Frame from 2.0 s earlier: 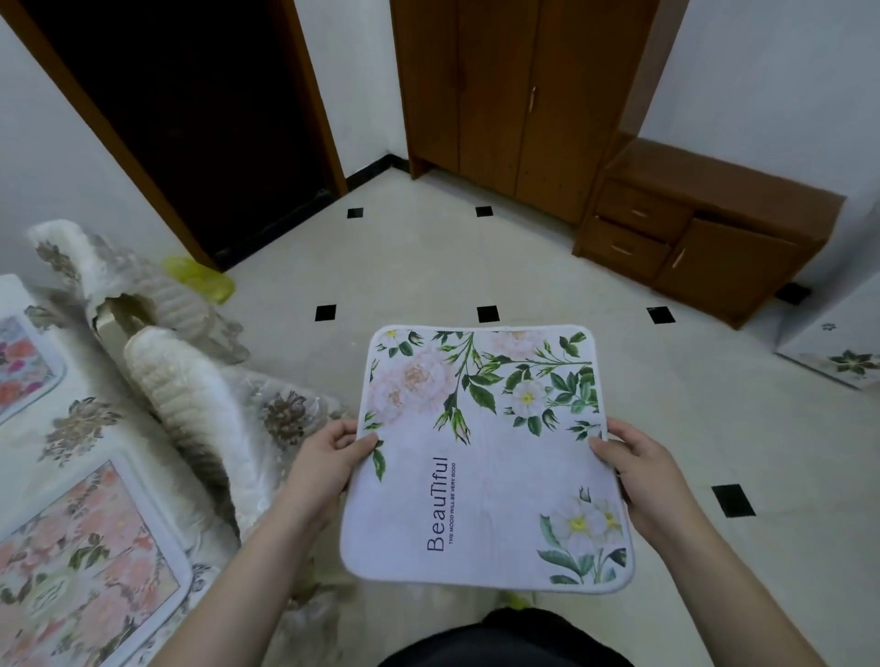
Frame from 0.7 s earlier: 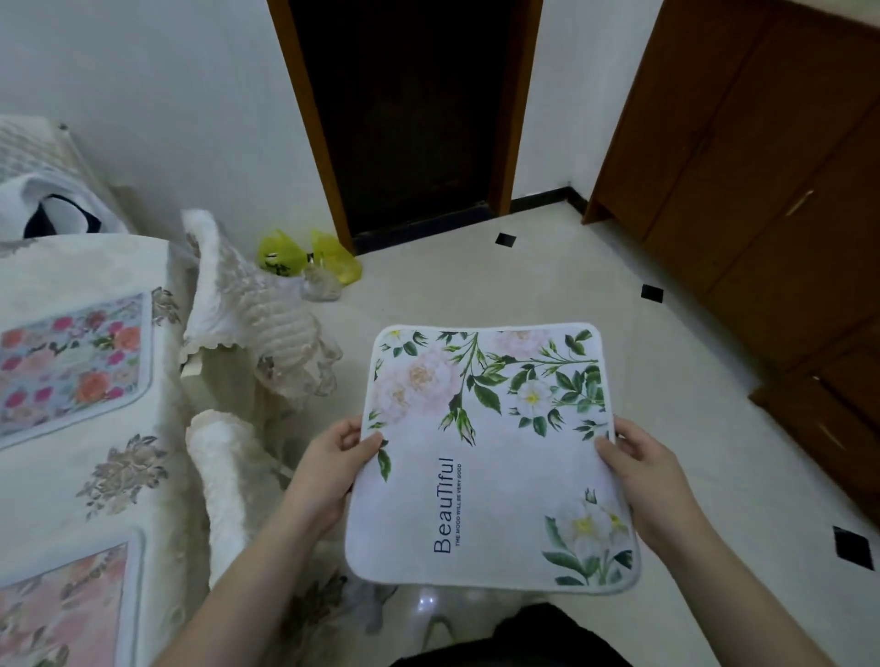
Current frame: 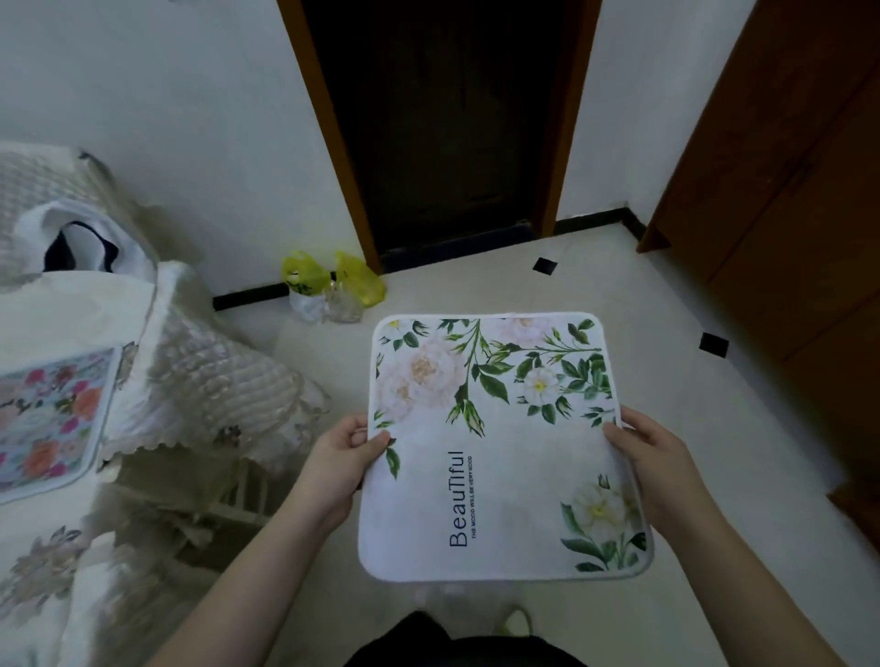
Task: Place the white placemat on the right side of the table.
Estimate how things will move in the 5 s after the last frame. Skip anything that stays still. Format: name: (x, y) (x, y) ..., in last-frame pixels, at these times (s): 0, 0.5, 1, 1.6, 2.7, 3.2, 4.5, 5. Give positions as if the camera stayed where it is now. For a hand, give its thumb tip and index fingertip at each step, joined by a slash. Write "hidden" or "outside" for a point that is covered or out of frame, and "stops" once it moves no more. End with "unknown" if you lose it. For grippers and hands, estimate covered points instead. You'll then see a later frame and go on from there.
white floral placemat with "Beautiful" text: (498, 441) (370, 332) (298, 274) (301, 201) (182, 171) (163, 167) (27, 213) outside
left hand: (384, 439)/(387, 433) (279, 357)/(285, 353) (212, 298)/(216, 295) (225, 219)/(228, 222) (124, 203)/(121, 197) (115, 199)/(111, 196) outside outside
right hand: (604, 425)/(600, 408) (449, 299)/(443, 290) (368, 232)/(361, 226) (351, 167)/(345, 162) (225, 139)/(221, 137) (197, 139)/(189, 139) (44, 181)/(33, 186) outside

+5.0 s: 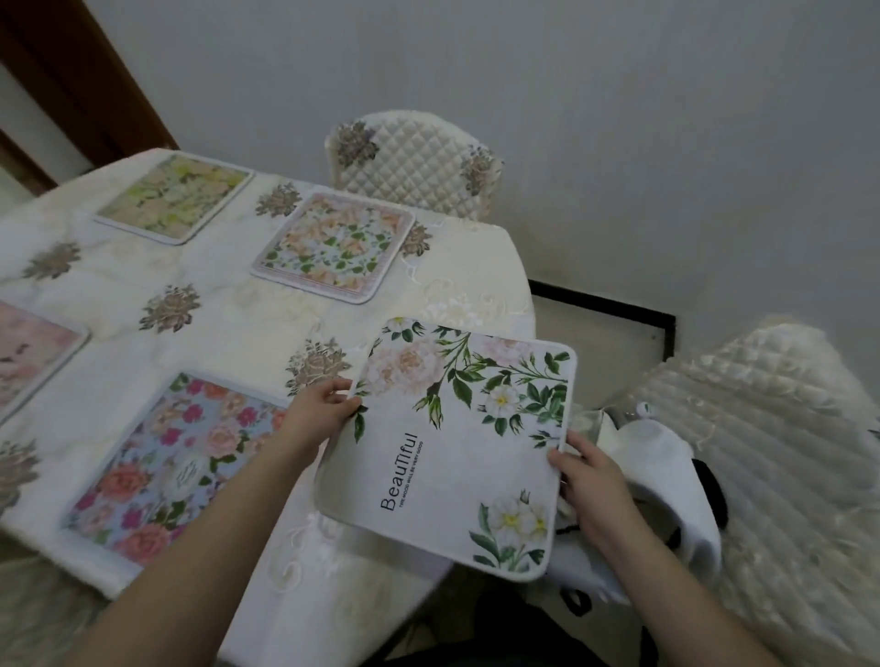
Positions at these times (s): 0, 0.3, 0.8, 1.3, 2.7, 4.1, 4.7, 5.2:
white floral placemat with "Beautiful" text: (452, 436) (437, 400) (429, 395) stops
left hand: (360, 398)/(354, 388) (352, 367)/(349, 361) (343, 357)/(340, 352) (331, 358)/(332, 353) (361, 409)/(342, 389) (333, 433)/(302, 415) (389, 420)/(366, 403) (374, 434)/(343, 407)
right hand: (549, 455)/(544, 434) (516, 417)/(514, 403) (500, 416)/(494, 408) (500, 403)/(510, 422) (374, 408)/(362, 386) (404, 328)/(404, 302) (384, 399)/(370, 379) (429, 366)/(417, 346)

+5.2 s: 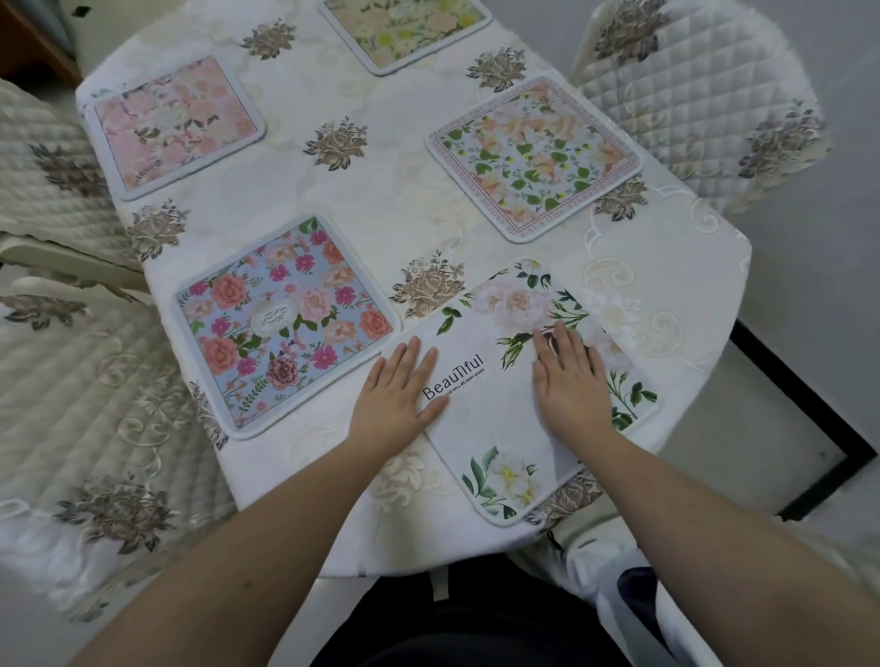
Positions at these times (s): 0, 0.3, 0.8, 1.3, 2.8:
left hand: (443, 393)/(430, 346) (427, 390)/(419, 347) (470, 440)/(470, 407) (462, 411)/(458, 351) (419, 454)/(435, 392)
right hand: (542, 360)/(542, 328) (588, 367)/(602, 338) (489, 421)/(503, 387) (580, 401)/(610, 369) (444, 532)/(473, 508)

